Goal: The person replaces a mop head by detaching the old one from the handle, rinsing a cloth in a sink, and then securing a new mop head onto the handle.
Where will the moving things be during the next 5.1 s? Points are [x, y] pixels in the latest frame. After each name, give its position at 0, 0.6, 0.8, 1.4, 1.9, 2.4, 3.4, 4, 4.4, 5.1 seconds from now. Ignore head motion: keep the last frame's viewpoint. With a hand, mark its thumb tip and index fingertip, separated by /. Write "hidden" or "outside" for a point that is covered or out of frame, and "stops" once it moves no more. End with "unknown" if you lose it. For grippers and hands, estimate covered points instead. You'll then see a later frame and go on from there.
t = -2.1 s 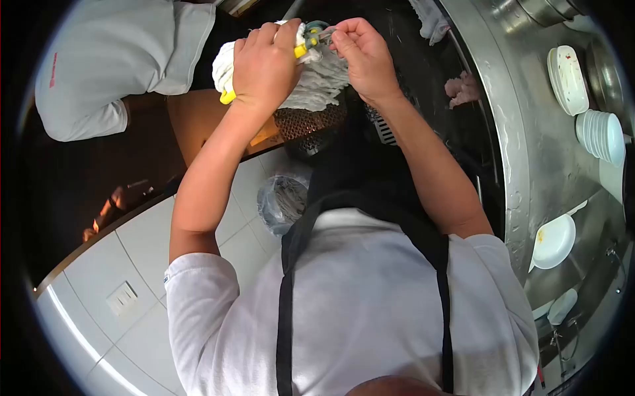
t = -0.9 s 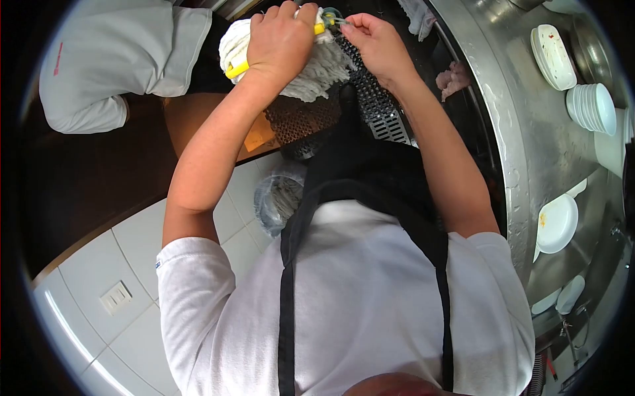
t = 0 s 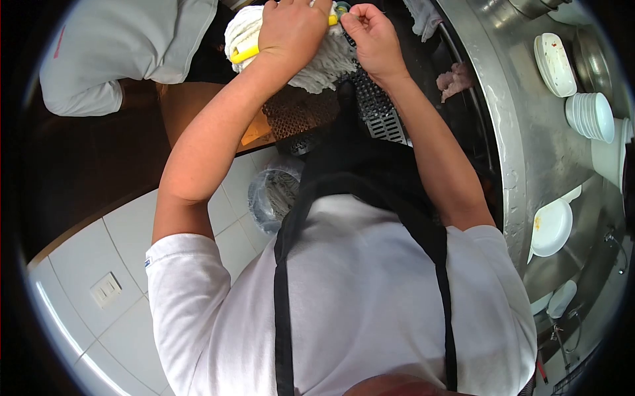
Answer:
white string mop with yellow clamp and grey handle: [293, 48] [306, 42] [312, 40] [299, 42] [281, 45] [285, 48] [280, 45] [278, 43] [285, 50] [281, 53]
green tying cord: [342, 10] [337, 10] [335, 10] [330, 10] [308, 15] [315, 29] [310, 33] [308, 13] [327, 21] [322, 13]
left hand: [320, 14]/[316, 8] [346, 11]/[338, 4] [357, 7]/outside [304, 34]/[312, 1] [289, 44]/[290, 10] [295, 44]/[298, 8] [295, 55]/[296, 13] [298, 30]/[295, 2] [306, 19]/[306, 10] [308, 14]/[301, 8]
right hand: [342, 18]/[344, 20] [369, 8]/[376, 10] [380, 9]/[384, 10] [356, 14]/[360, 4] [321, 15]/[319, 21] [331, 39]/[327, 35] [323, 38]/[323, 36] [293, 52]/[313, 50] [302, 71]/[322, 51] [284, 44]/[325, 53]

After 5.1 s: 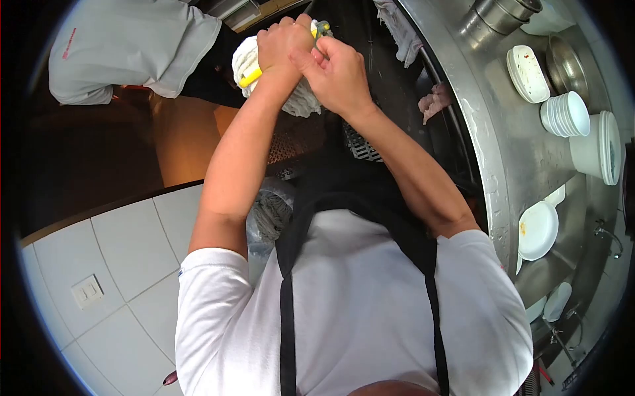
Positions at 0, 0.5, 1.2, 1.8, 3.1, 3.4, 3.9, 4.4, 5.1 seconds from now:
white string mop with yellow clamp and grey handle: [280, 69] [284, 63] [277, 65] [261, 59] [276, 62] [278, 60] [253, 52] [268, 65] [263, 59]
green tying cord: [320, 32] [324, 34] [300, 39] [289, 55] [303, 37] [315, 43] [294, 48] [313, 66] [259, 33]
left hand: [306, 35]/[300, 30] [306, 36]/[302, 23] [288, 51]/[281, 31] [277, 63]/[275, 45] [298, 54]/[288, 28] [306, 59]/[298, 32] [279, 56]/[275, 35] [298, 74]/[294, 45] [262, 54]/[250, 33]
right hand: [289, 55]/[321, 66] [307, 65]/[326, 67] [324, 38]/[333, 52] [302, 47]/[312, 54] [312, 55]/[320, 50] [327, 39]/[329, 53] [290, 18]/[291, 38] [312, 39]/[314, 53] [272, 30]/[276, 26]

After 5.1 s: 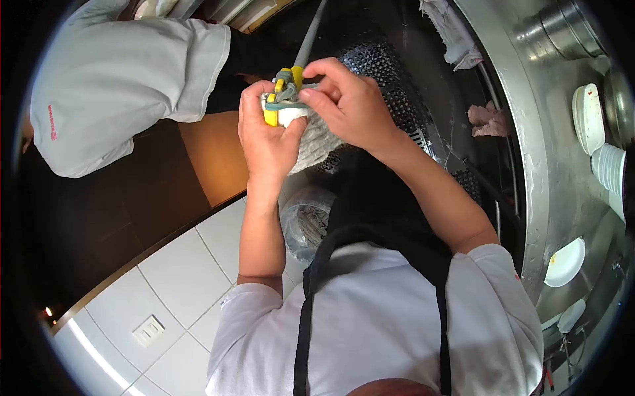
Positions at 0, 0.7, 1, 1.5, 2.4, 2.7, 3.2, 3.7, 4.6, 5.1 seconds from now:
white string mop with yellow clamp and grey handle: [300, 127] [306, 132] [316, 135] [313, 130] [314, 125] [319, 126] [326, 130] [340, 129] [370, 132] [373, 113]
green tying cord: [288, 100] [326, 100] [328, 99] [319, 109] [296, 96] [306, 103] [319, 103] [335, 99] [380, 101] [392, 58]
left hand: [297, 117]/[273, 89] [325, 120]/[307, 88] [326, 122]/[305, 88] [321, 116]/[297, 85] [316, 124]/[285, 90] [325, 126]/[294, 93] [331, 126]/[304, 90] [345, 119]/[315, 90] [387, 140]/[362, 82] [353, 158]/[366, 155]
right hand: [307, 93]/[311, 83] [329, 112]/[335, 96] [341, 115]/[347, 100] [350, 136]/[365, 140] [317, 66]/[323, 72] [338, 68]/[335, 75] [332, 95]/[332, 101] [349, 103]/[371, 117] [366, 61]/[370, 70] [384, 26]/[383, 32]

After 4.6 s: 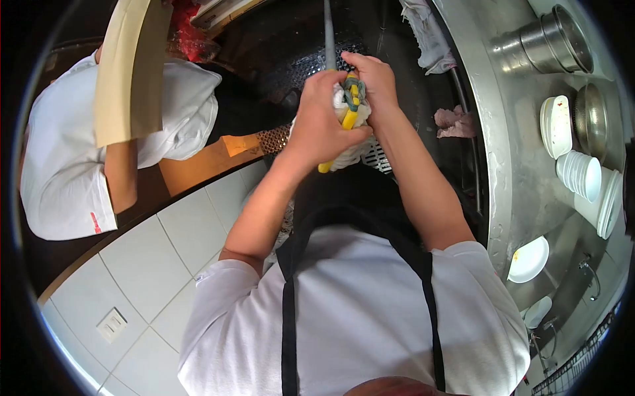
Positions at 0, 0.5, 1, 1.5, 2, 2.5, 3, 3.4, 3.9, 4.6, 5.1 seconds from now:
white string mop with yellow clamp and grey handle: [342, 119] [346, 103] [378, 87] [359, 77] [348, 115] [332, 117] [333, 104] [316, 99] [314, 96] [309, 99] [322, 94]
green tying cord: [354, 91] [371, 53] [433, 35] [428, 32] [362, 69] [333, 78] [341, 75] [332, 82] [325, 85] [324, 82] [339, 76]
left hand: [359, 126]/[341, 70] [322, 145]/[334, 144] [363, 126]/[357, 106] [311, 116]/[307, 98] [340, 152]/[262, 106] [356, 124]/[335, 61] [353, 110]/[335, 65] [334, 106]/[319, 65] [328, 115]/[317, 67] [314, 48]/[324, 62] [347, 56]/[345, 80]
right hand: [347, 52]/[349, 62] [369, 23]/[366, 29] [436, 19]/[429, 21] [429, 14]/[424, 15] [376, 29]/[377, 39] [333, 22]/[338, 34] [331, 25]/[347, 40] [348, 49]/[360, 62] [333, 77]/[350, 81] [342, 63]/[348, 69] [351, 58]/[356, 60]

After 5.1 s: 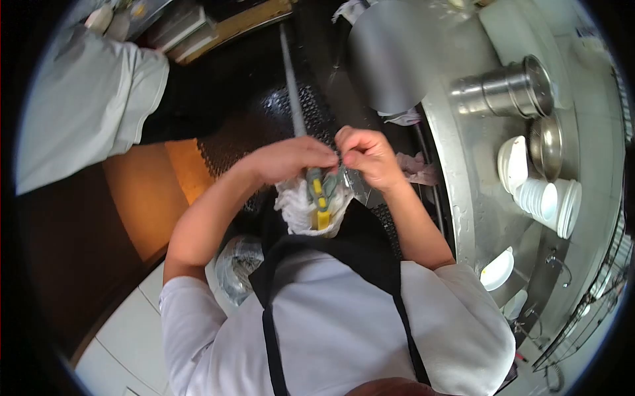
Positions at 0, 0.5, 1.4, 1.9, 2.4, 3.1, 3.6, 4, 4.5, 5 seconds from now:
white string mop with yellow clamp and grey handle: [315, 198] [325, 196] [264, 239] [217, 251] [237, 217] [237, 120] [231, 86] [234, 95] [212, 189] [224, 214]
green tying cord: [329, 178] [308, 165] [241, 219] [188, 229] [208, 208] hidden hidden hidden hidden [195, 197]
long knife with yellow handle: hidden hidden outside outside outside outside outside hidden outside [412, 92]
left hand: [337, 158]/[333, 177] [316, 136]/[311, 164] [244, 215]/[243, 234] [191, 204]/[190, 226] [205, 206]/[220, 212] [218, 202]/[218, 206] [229, 147]/[227, 155] [217, 160]/[215, 169] [198, 220]/[197, 229] [199, 197]/[201, 215]
right hand: [342, 162]/[344, 158] [303, 121]/[310, 121] [328, 69]/[320, 76] [337, 102]/[343, 81] [362, 41]/[365, 18] outside outside unknown

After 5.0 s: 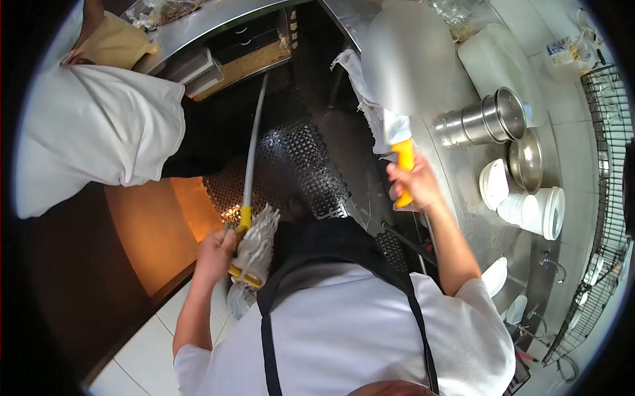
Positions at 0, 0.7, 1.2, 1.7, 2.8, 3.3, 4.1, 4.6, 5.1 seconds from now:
white string mop with yellow clamp and grey handle: [254, 246] [345, 246] [320, 252] [333, 249] [332, 243] [324, 249] [321, 250] [324, 251] [328, 252]
green tying cord: [228, 232] [309, 223] [299, 224] [318, 218] [310, 218] [307, 224] [306, 224] [318, 222] [322, 221]
long knife with yellow handle: [401, 142] [396, 236] [405, 247] [423, 264] [445, 171] [434, 127] [436, 147] stops
left hand: [233, 231]/[233, 246] [314, 218]/[319, 231] [301, 223]/[303, 237] [321, 217]/[318, 229] [315, 221]/[311, 231] [311, 224]/[306, 235] [310, 220]/[311, 223] [321, 219]/[316, 226] [324, 219]/[322, 227]
right hand: [388, 166]/[394, 158] [395, 247]/[398, 239] [409, 259]/[413, 246] [424, 275]/[431, 263] [442, 184]/[450, 176] [410, 133]/[422, 123] [312, 230]/[317, 234] [325, 217]/[326, 221] [327, 224]/[330, 219]

